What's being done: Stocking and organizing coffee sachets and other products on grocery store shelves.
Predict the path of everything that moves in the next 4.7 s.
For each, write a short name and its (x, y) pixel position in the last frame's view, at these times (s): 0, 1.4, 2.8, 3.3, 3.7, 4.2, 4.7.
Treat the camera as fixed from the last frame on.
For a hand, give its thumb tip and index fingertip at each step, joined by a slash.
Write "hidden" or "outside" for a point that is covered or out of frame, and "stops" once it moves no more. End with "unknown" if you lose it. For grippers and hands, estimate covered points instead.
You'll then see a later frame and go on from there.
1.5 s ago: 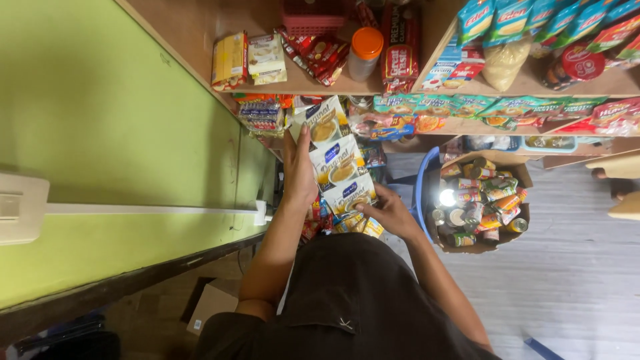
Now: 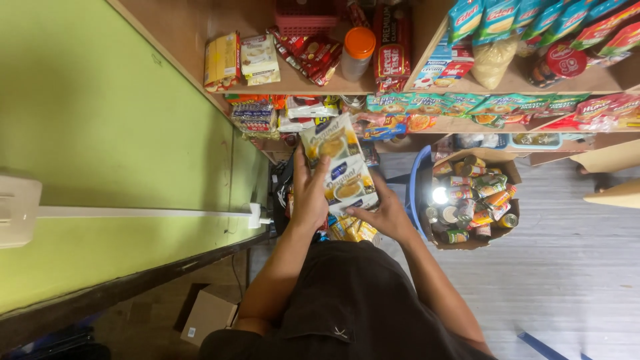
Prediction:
strip of white Original coffee sachets: (339, 165) (357, 157) (361, 177) (327, 149) (345, 143) (311, 146) (344, 160)
left hand: (328, 158)/(316, 134) (332, 158)/(333, 133) (340, 158)/(349, 137) (315, 131)/(314, 109) (306, 146)/(319, 119) (297, 131)/(293, 118) (344, 161)/(323, 136)
right hand: (349, 207)/(362, 170) (373, 181)/(378, 169) (411, 160)/(402, 160) (380, 181)/(377, 169) (356, 157)/(359, 140) (343, 199)/(344, 189) (362, 168)/(349, 160)

